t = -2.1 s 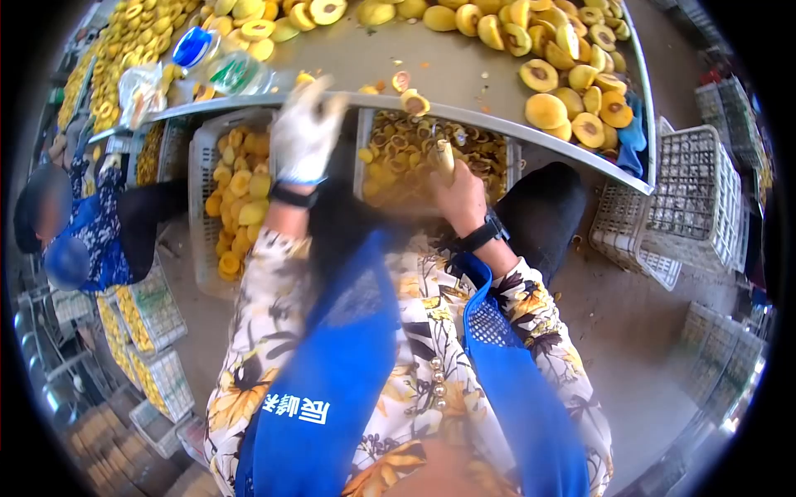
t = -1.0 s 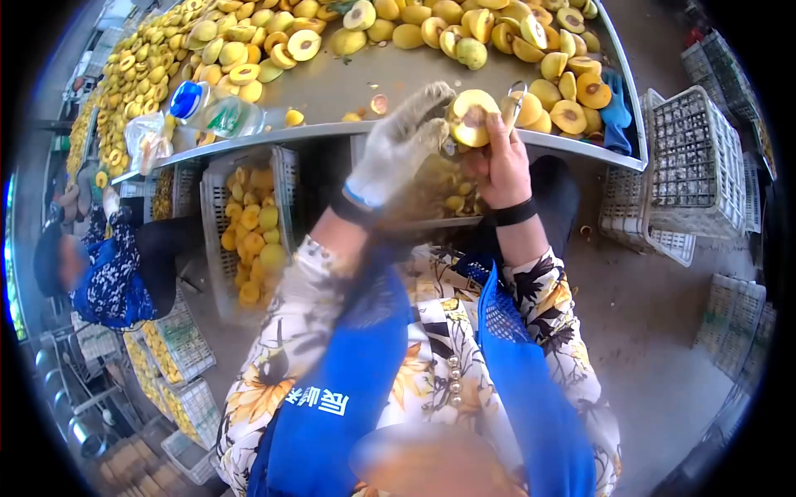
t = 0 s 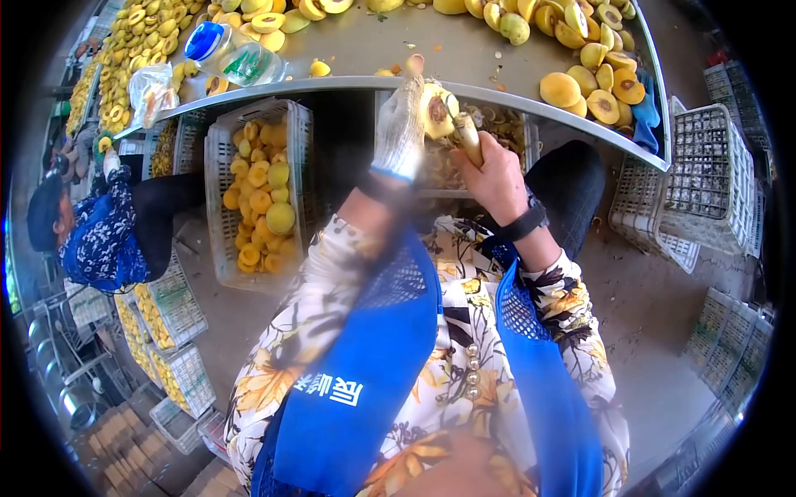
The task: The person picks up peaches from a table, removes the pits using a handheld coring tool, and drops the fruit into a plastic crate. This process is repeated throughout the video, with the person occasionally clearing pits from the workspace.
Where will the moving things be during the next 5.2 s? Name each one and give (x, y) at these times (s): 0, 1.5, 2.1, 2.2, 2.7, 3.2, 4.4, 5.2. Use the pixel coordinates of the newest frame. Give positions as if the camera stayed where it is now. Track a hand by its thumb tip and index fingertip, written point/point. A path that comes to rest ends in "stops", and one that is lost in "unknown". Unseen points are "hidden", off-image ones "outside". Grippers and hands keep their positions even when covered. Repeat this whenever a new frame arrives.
wooden-handled coring tool: (466, 134) (444, 151) (437, 155) (438, 155) (434, 160) (427, 152) (550, 182) (473, 176)
pale yellow peach half: (437, 111) (449, 124) (442, 123) (442, 123) (442, 131) (431, 123) hidden hidden
large orange-yellow peach half: (560, 89) (560, 89) (560, 89) (560, 89) (560, 89) (560, 89) (559, 82) (461, 140)
left hand: (416, 76)/(438, 89) (446, 95)/(448, 104) (439, 92)/(443, 106) (437, 90)/(440, 102) (442, 99)/(446, 113) (416, 97)/(437, 110) (591, 73)/(581, 68) (485, 104)/(493, 125)
right hand: (456, 151)/(473, 151) (435, 180)/(438, 179) (434, 175)/(437, 169) (428, 182)/(429, 179) (421, 191)/(423, 183) (420, 179)/(415, 174) (535, 195)/(540, 191) (473, 196)/(481, 192)

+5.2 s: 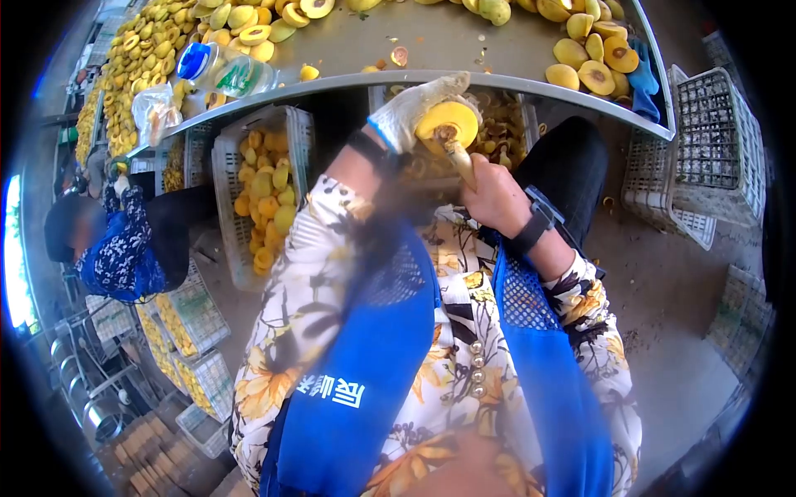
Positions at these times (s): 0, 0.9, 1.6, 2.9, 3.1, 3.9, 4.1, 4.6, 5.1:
wooden-handled coring tool: (459, 159) (420, 147) (455, 151) (461, 134) (450, 147) (432, 146) (394, 150) (432, 152) (504, 136)
large orange-yellow peach half: (448, 125) (416, 117) hidden hidden hidden hidden hidden hidden hidden
yellow peach half: (562, 77) (562, 77) (562, 77) (451, 101) (445, 116) (433, 120) (383, 121) hidden hidden
left hand: (459, 85)/(475, 106) (389, 84)/(427, 108) (513, 43)/(501, 21) (425, 64)/(456, 82) (454, 105)/(461, 100) (417, 86)/(437, 101) (357, 92)/(388, 103) (314, 60)/(290, 48) (515, 13)/outside
right hand: (461, 179)/(469, 175) (420, 182)/(420, 179) (453, 176)/(461, 169) (459, 159)/(470, 153) (449, 168)/(459, 162) (426, 182)/(428, 180) (399, 187)/(401, 181) (437, 172)/(440, 166) (496, 153)/(505, 147)

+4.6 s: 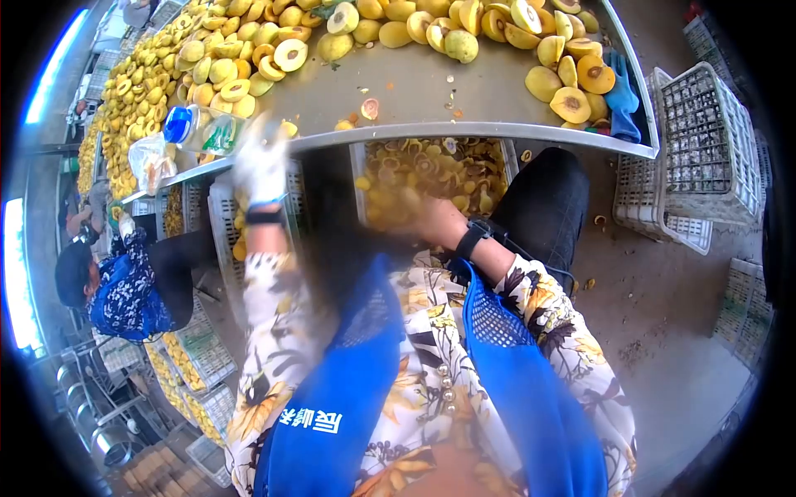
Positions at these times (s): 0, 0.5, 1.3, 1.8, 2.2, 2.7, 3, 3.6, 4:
wooden-handled coring tool: (410, 201) (473, 188) (414, 173) (404, 188) (400, 192) (385, 196) (414, 197) (481, 174) (465, 134)
greenish peach half: (461, 46) (467, 43) (383, 157) (394, 164) (389, 161) (383, 154) hidden hidden hidden
yellow peach half: (494, 25) (494, 25) (494, 25) (494, 25) (494, 25) (494, 25) (494, 25) (462, 91) (433, 150)
left hand: (285, 127)/(263, 114) (477, 53)/(479, 36) (351, 141)/(378, 136) (377, 130)/(396, 140) (369, 143)/(382, 141) (360, 133)/(388, 148) (261, 179)/(247, 183) (456, 61)/(457, 33) (441, 174)/(426, 116)
right hand: (416, 221)/(419, 214) (464, 207)/(474, 198) (403, 193)/(421, 173) (399, 211)/(417, 203) (394, 211)/(399, 207) (381, 232)/(379, 226) (408, 211)/(419, 202) (469, 187)/(474, 181) (440, 144)/(439, 138)

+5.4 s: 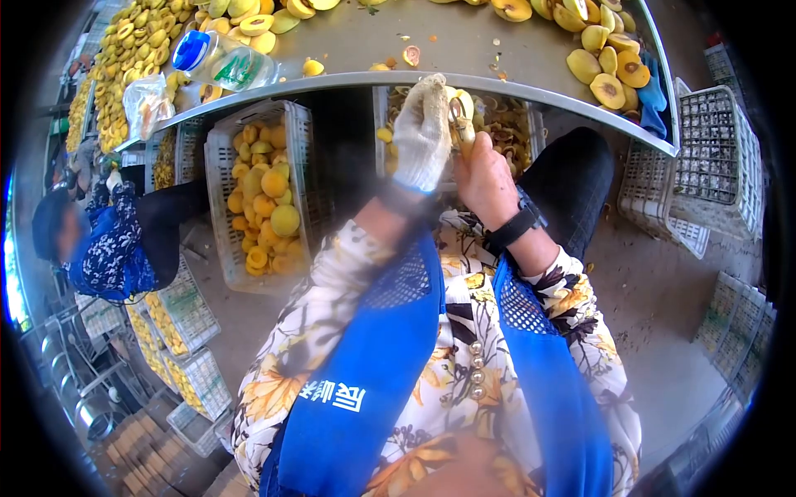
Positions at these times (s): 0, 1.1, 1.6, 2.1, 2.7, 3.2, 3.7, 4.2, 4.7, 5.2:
wooden-handled coring tool: (464, 132) (448, 143) (444, 151) (437, 147) (507, 147) (545, 81) (471, 129) (455, 153) (464, 133) (446, 152)
yellow peach half: (458, 109) (445, 109) (451, 122) (290, 141) hidden hidden hidden hidden hidden hidden
orange-yellow peach half: (511, 7) (511, 7) (511, 7) (511, 7) (504, 45) (495, 87) (455, 97) (454, 112) (435, 100) hidden
left hand: (442, 91)/(446, 82) (433, 92)/(440, 86) (439, 95)/(446, 95) (264, 125)/(289, 124) (536, 24)/(530, 6) (514, 87)/(510, 52) (434, 73)/(456, 78) (442, 82)/(450, 83) (402, 80)/(434, 89) (248, 168)/(227, 170)
right hand: (458, 157)/(474, 153) (442, 160)/(451, 155) (435, 175)/(436, 172) (431, 175)/(430, 172) (498, 156)/(501, 155) (518, 86)/(508, 81) (468, 153)/(486, 146) (447, 173)/(459, 163) (458, 158)/(451, 158) (446, 165)/(458, 161)

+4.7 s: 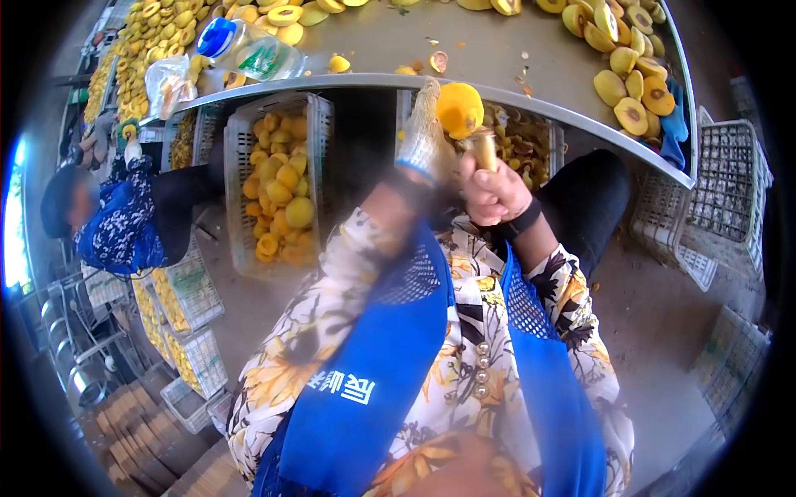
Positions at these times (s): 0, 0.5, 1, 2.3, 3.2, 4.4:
wooden-handled coring tool: (485, 149) (465, 162) (476, 162) (461, 140) (470, 143) (481, 156)
pale yellow peach half: outside outside hidden (440, 115) (460, 121) (471, 135)
left hand: (428, 88)/(459, 100) (266, 159)/(246, 159) outside (405, 94)/(426, 85) (436, 107)/(446, 99) (449, 110)/(463, 109)
right hand: (477, 173)/(469, 173) (464, 176)/(476, 172) (471, 179)/(479, 169) (454, 168)/(472, 151) (465, 173)/(481, 167) (482, 182)/(493, 172)

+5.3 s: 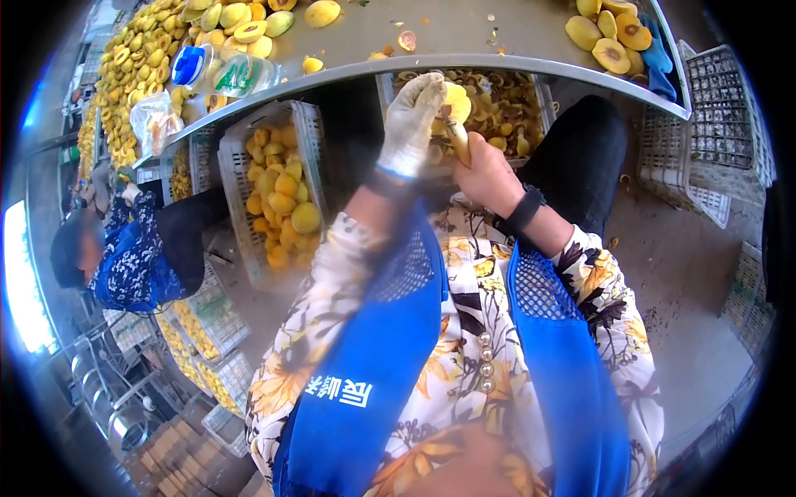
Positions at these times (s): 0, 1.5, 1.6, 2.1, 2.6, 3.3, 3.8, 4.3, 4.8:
wooden-handled coring tool: (459, 139) (454, 146) (453, 145) (446, 147) (459, 111) (450, 117) (470, 97) (447, 92) (441, 116)
pale yellow peach half: (454, 104) (458, 115) (458, 119) (443, 111) (417, 123) hidden hidden hidden hidden
yellow peach half: (321, 14) (321, 14) (321, 14) (321, 14) (321, 14) (321, 14) outside (416, 65) (414, 82)
left hand: (438, 85)/(445, 80) (451, 84)/(450, 91) (452, 89)/(449, 94) (422, 84)/(444, 102) (434, 116)/(432, 100) (266, 89)/(252, 87) outside (382, 41)/(413, 40) (395, 41)/(426, 57)
right hand: (452, 159)/(462, 149) (455, 165)/(457, 160) (444, 173)/(445, 170) (438, 167)/(445, 161) (436, 132)/(443, 117) (438, 141)/(448, 129) (456, 116)/(470, 103) (447, 114)/(463, 107) (441, 140)/(453, 130)

